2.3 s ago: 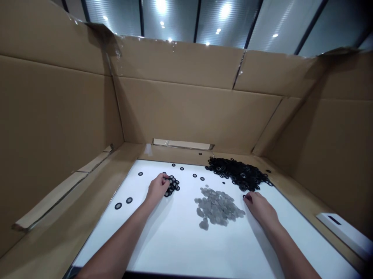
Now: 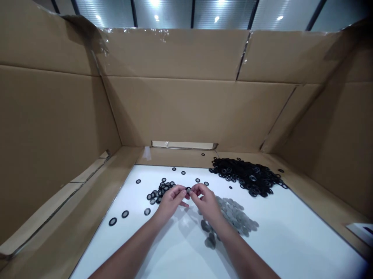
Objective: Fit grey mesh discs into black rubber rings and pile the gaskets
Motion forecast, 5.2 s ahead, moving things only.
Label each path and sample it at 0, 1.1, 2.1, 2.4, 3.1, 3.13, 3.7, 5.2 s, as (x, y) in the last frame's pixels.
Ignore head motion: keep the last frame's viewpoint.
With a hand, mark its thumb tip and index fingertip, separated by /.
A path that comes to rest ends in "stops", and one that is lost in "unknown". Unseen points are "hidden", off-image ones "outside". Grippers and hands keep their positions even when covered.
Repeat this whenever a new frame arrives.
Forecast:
right hand: (191, 192)/(192, 195) (189, 189)/(191, 198) (189, 189)/(190, 197) (189, 190)/(189, 196) (187, 190)/(189, 197) (187, 191)/(189, 198) (189, 189)/(192, 198) (192, 196)/(184, 188)

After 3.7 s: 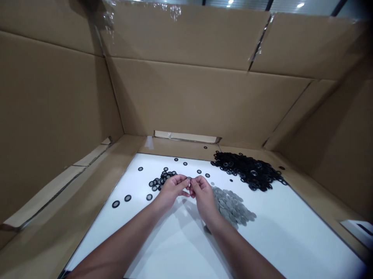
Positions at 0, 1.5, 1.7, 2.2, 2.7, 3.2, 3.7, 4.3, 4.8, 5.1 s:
black rubber ring: (190, 181) (186, 177) (188, 176) (191, 179) (193, 181) (191, 180) (167, 162) (167, 162) (181, 172) (188, 182)
grey mesh disc: (190, 181) (188, 177) (188, 176) (191, 179) (193, 181) (196, 178) (207, 175) (208, 177) (201, 181) (194, 182)
left hand: (191, 179)/(190, 185) (187, 178)/(185, 178) (188, 178)/(187, 177) (189, 178)/(190, 181) (191, 180)/(191, 183) (190, 178)/(190, 182) (164, 162)/(165, 165) (164, 162)/(165, 165) (180, 171)/(178, 174) (191, 184)/(188, 184)
right hand: (192, 178)/(194, 186) (194, 185)/(188, 176) (195, 183)/(189, 174) (195, 182)/(194, 180) (196, 181)/(195, 183) (198, 176)/(198, 178) (209, 176)/(206, 178) (210, 181)/(208, 183) (202, 183)/(200, 183) (194, 184)/(194, 182)

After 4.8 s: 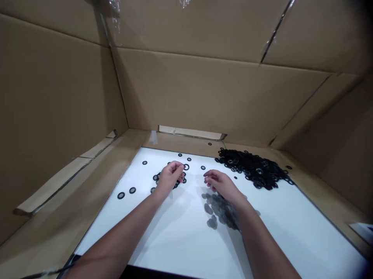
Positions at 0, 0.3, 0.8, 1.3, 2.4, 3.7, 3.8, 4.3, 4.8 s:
black rubber ring: (186, 167) (193, 177) (196, 180) (196, 180) (192, 181) (194, 178) stops
grey mesh disc: (206, 177) (198, 178) (198, 179) (197, 178) (202, 174) (194, 178) stops
left hand: (185, 166)/(183, 169) (196, 179)/(193, 179) (198, 179)/(197, 177) (199, 181)/(198, 179) (197, 181)/(194, 181) (196, 174)/(192, 181) (196, 174)/(193, 180) (197, 178)/(194, 177) (197, 178)/(194, 176)
right hand: (206, 179)/(205, 178) (199, 179)/(199, 178) (198, 179)/(199, 179) (198, 178)/(198, 178) (204, 173)/(204, 176) (193, 181)/(196, 184) (194, 179)/(198, 182) (197, 178)/(199, 181) (196, 178)/(201, 181)

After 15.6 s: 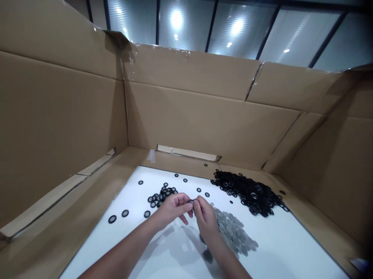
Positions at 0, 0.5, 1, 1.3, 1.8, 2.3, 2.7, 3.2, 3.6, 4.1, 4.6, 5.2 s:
left hand: (195, 205)/(191, 208) (195, 202)/(188, 206) (190, 197)/(186, 202) (191, 199)/(187, 203) (190, 202)/(185, 204) (191, 204)/(186, 207) (193, 207)/(186, 210) (191, 204)/(188, 208) (190, 199)/(186, 208) (190, 201)/(186, 208) (192, 204)/(189, 206) (191, 202)/(188, 201)

